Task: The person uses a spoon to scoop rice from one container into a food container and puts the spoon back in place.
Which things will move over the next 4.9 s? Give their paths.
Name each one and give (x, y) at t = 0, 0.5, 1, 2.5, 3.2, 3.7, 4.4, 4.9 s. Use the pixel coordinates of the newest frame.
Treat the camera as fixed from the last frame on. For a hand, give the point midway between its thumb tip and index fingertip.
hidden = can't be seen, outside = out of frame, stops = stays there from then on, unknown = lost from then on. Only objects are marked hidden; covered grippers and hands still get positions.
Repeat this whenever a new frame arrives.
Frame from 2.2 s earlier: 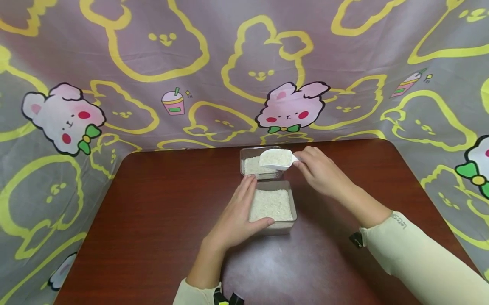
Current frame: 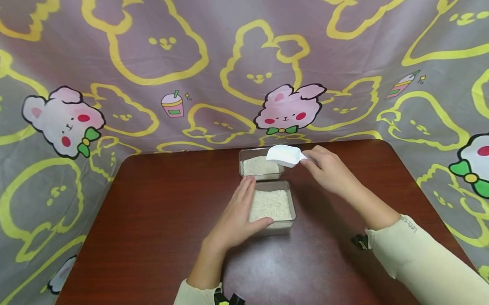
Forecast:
white plastic rice scoop: (286, 156) (278, 194) (264, 195) (271, 202) (282, 192) (282, 174) (266, 154) (258, 157)
right hand: (301, 159) (294, 193) (274, 193) (287, 203) (299, 194) (299, 177) (278, 156) (270, 157)

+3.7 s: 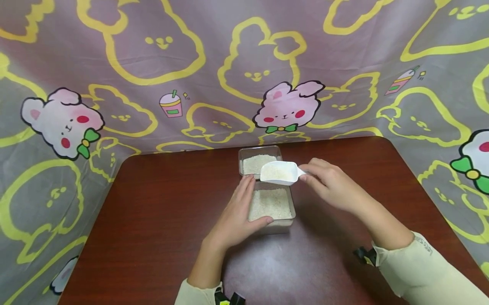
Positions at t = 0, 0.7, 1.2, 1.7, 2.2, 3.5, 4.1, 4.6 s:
white plastic rice scoop: (281, 173) (265, 152) (257, 156) (261, 154) (272, 152) (279, 199) (274, 202) (270, 204)
right hand: (298, 176) (277, 154) (269, 156) (273, 152) (285, 155) (295, 193) (283, 209) (278, 208)

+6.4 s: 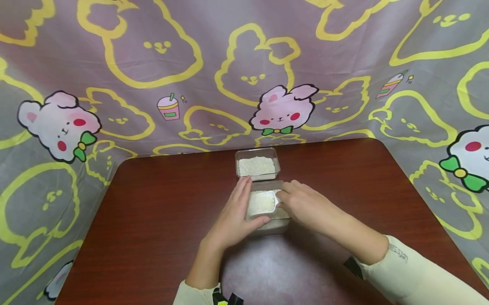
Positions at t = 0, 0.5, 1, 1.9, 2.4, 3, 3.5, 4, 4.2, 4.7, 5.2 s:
white plastic rice scoop: (265, 202) (268, 200) (274, 195) (279, 166) (277, 159) (266, 161) (270, 160) (277, 157) (280, 156) (278, 182) (268, 200)
right hand: (279, 205) (285, 203) (291, 198) (294, 170) (289, 161) (280, 163) (282, 156) (289, 162) (292, 163) (295, 184) (285, 196)

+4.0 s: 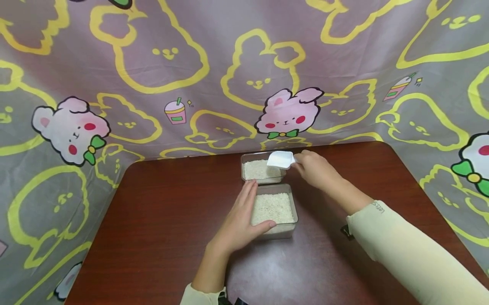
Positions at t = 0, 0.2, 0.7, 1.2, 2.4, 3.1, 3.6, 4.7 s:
white plastic rice scoop: (282, 160) (285, 160) (283, 185) (273, 203) (267, 207) (271, 206) (276, 205) (281, 201)
right hand: (294, 165) (298, 166) (300, 187) (290, 200) (278, 209) (285, 213) (292, 210) (297, 206)

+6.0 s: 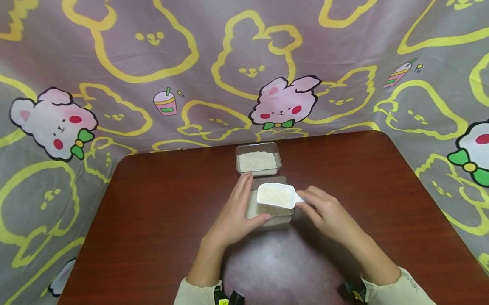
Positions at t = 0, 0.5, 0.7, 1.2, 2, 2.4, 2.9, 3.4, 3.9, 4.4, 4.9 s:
white plastic rice scoop: (278, 196) (282, 163) (280, 153) (270, 158) (268, 159) (270, 156) (270, 155) (271, 154) (272, 155) (276, 157) (276, 159)
right hand: (295, 202) (298, 170) (294, 159) (280, 161) (280, 163) (282, 155) (279, 155) (283, 153) (286, 153) stops

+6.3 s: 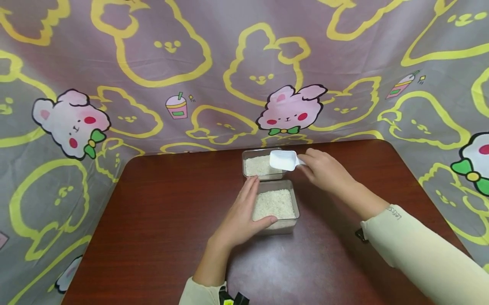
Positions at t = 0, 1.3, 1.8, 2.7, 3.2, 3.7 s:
white plastic rice scoop: (285, 160) hidden (273, 205) (273, 206) (270, 205) (275, 204)
right hand: (298, 163) (281, 209) (281, 212) (282, 213) (285, 212) (291, 210)

